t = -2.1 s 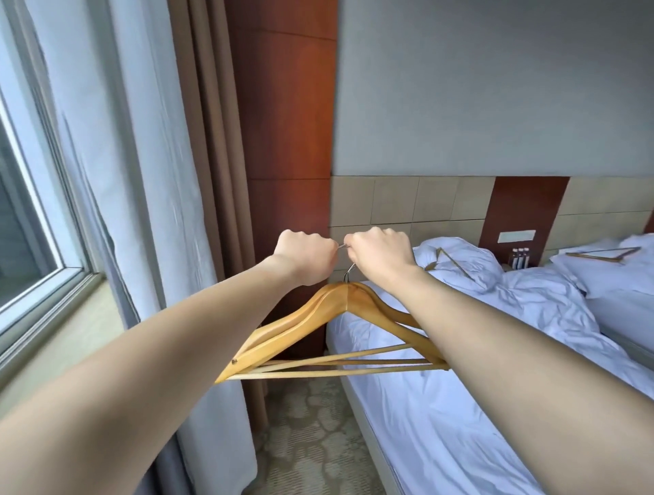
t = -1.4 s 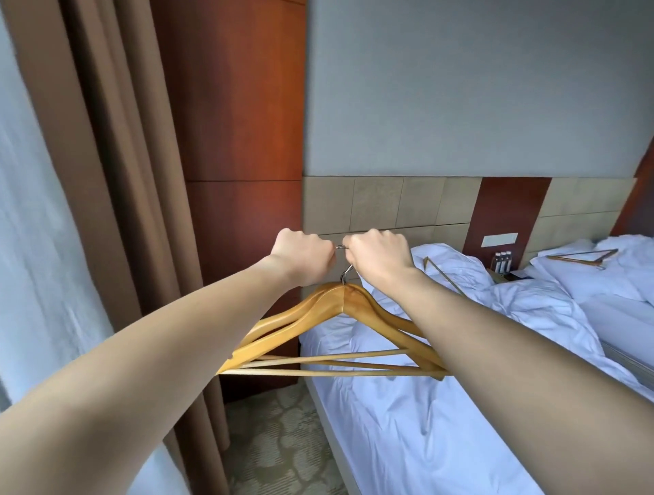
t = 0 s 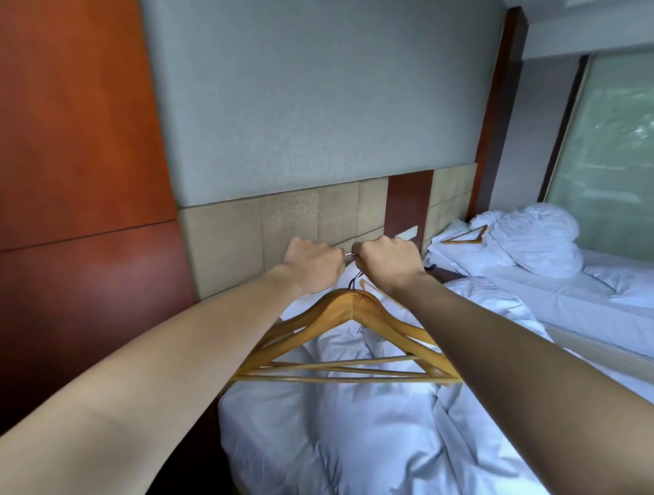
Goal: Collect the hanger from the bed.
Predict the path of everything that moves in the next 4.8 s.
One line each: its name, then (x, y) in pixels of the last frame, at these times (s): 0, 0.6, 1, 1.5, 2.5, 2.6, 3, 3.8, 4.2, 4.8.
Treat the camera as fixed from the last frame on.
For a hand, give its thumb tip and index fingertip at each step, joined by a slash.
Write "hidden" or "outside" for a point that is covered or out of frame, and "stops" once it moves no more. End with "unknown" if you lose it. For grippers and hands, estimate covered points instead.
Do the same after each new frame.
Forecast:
bunch of wooden hangers: (349, 329) (373, 286) (378, 282) (401, 292) (418, 297) (420, 290) (431, 267) (446, 251) (466, 258) (540, 300)
wooden hanger: (366, 286) (374, 294) (380, 300) (388, 308) (374, 287) (384, 283) (421, 269) (461, 270) hidden hidden
left hand: (341, 253)/(331, 259) (366, 235)/(364, 241) (383, 255)/(376, 257) (364, 281)/(370, 284) (375, 271)/(378, 272) (379, 261)/(375, 263) (416, 235)/(412, 241) (468, 222)/(469, 238) (484, 228)/(498, 239) (585, 256)/(620, 273)
right hand: (361, 250)/(359, 251) (387, 236)/(382, 237) (389, 245)/(390, 246) (418, 266)/(419, 269) (447, 266)/(447, 269) (448, 258)/(449, 260) (458, 227)/(460, 231) (482, 192)/(489, 192) (514, 186)/(527, 181) (637, 198)/(643, 199)

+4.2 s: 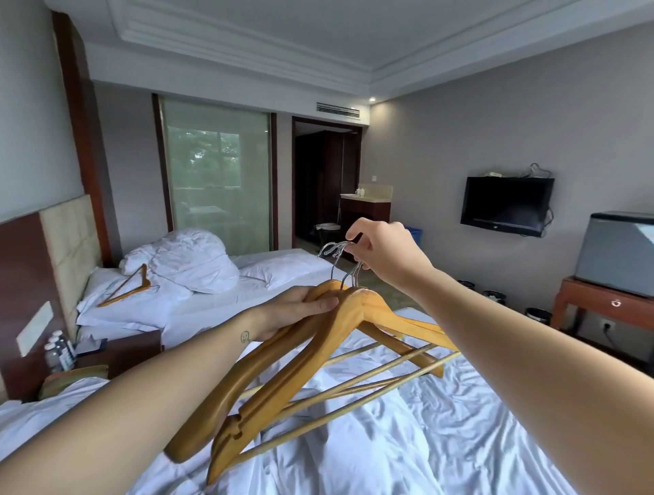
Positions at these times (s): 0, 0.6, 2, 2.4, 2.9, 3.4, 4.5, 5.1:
bunch of wooden hangers: (332, 347) (457, 358) outside outside outside outside outside outside
left hand: (337, 301)/(342, 304) (490, 303)/(472, 300) outside outside outside outside outside outside
right hand: (346, 242)/(347, 233) (477, 241)/(467, 239) outside outside outside outside outside outside

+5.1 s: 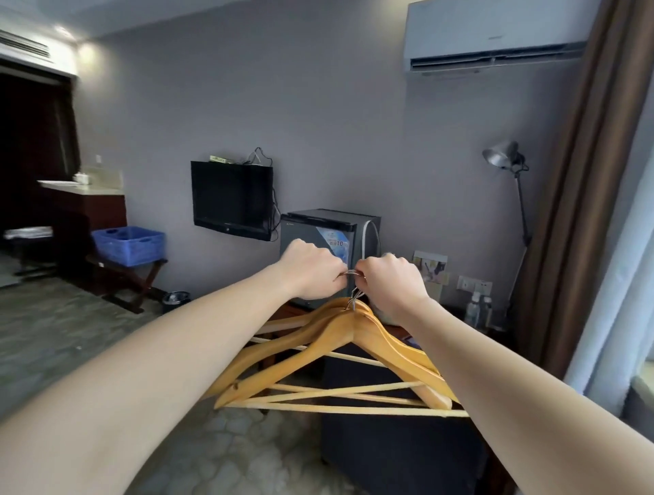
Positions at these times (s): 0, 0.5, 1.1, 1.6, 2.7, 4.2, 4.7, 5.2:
bunch of wooden hangers: (347, 349) (323, 315) (284, 279) (252, 268) (186, 259) (106, 241) (103, 237) (66, 242)
left hand: (351, 268)/(335, 274) (322, 253)/(309, 261) (281, 230)/(269, 236) (243, 223)/(231, 229) (170, 223)/(160, 229) (89, 208)/(78, 214) (85, 208)/(75, 214) (49, 211)/(36, 218)
right hand: (355, 268)/(357, 262) (326, 256)/(327, 255) (286, 231)/(286, 232) (248, 224)/(249, 224) (174, 223)/(172, 225) (93, 206)/(95, 209) (86, 206)/(86, 209) (48, 211)/(44, 213)

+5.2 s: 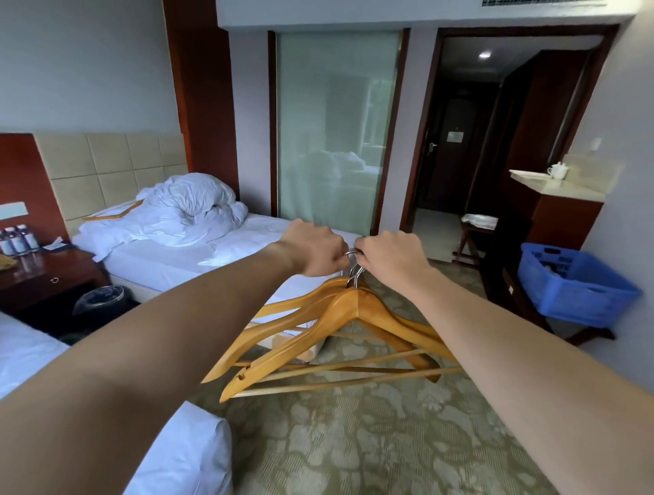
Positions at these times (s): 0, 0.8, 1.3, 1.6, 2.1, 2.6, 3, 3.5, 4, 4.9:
bunch of wooden hangers: (350, 327) (289, 246) (289, 217) (282, 209) (244, 203) (211, 194) (204, 193) (201, 187) (206, 199) (230, 233)
left hand: (352, 250)/(334, 256) (287, 205)/(277, 213) (279, 188)/(269, 195) (270, 182)/(261, 188) (232, 177)/(223, 183) (202, 171)/(195, 177) (195, 172)/(189, 176) (195, 172)/(189, 176) (209, 186)/(204, 189) (238, 220)/(237, 218)
right hand: (359, 246)/(359, 247) (294, 203)/(295, 205) (284, 186)/(282, 187) (275, 181)/(274, 183) (240, 184)/(242, 185) (207, 173)/(208, 175) (203, 181)/(205, 179) (199, 173)/(201, 175) (213, 188)/(214, 190) (237, 221)/(242, 217)

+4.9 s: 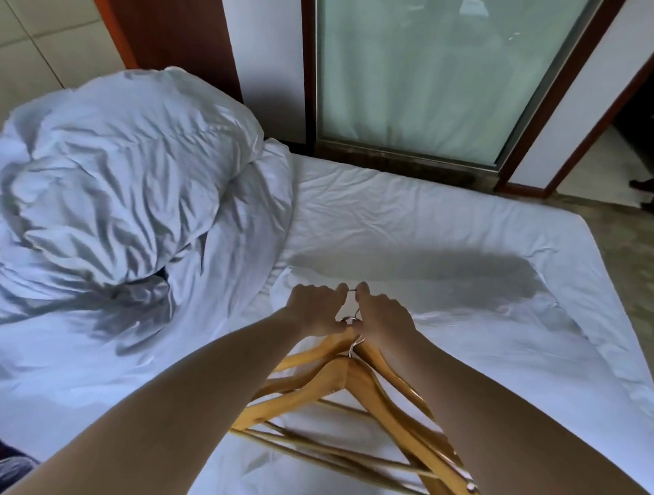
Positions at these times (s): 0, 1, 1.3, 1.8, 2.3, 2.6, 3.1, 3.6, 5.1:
bunch of wooden hangers: (342, 398) (346, 367) (344, 370) (347, 369) (369, 339) (370, 337) (313, 342) stops
left hand: (351, 317)/(339, 293) (338, 297)/(330, 273) (328, 293)/(323, 270) (327, 294)/(323, 272) (335, 290)/(331, 274) (339, 282)/(337, 269) (221, 244)/(223, 231) outside outside
right hand: (346, 317)/(358, 291) (357, 301)/(365, 280) (359, 304)/(364, 276) (373, 301)/(374, 294) (413, 272)/(414, 268) (403, 273)/(412, 264) (317, 254)/(318, 247) (26, 207)/(26, 201) outside

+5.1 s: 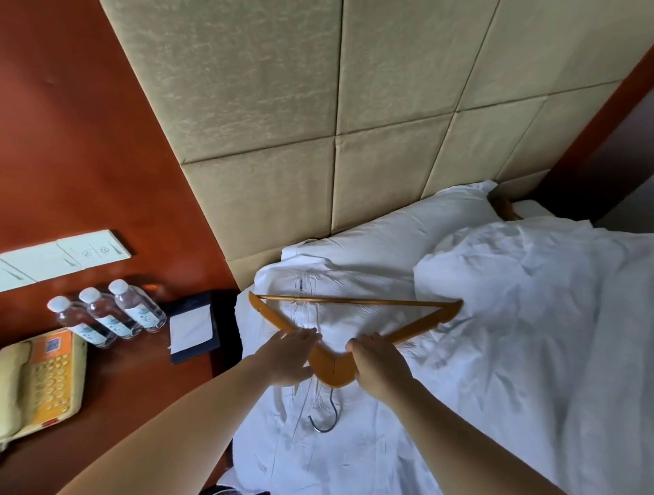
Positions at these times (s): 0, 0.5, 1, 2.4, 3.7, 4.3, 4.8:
wooden hanger: (345, 332) (346, 330) (348, 327) hidden outside outside outside
right hand: (359, 362)/(348, 343) (357, 358)/(346, 341) (381, 358)/(358, 334) unknown

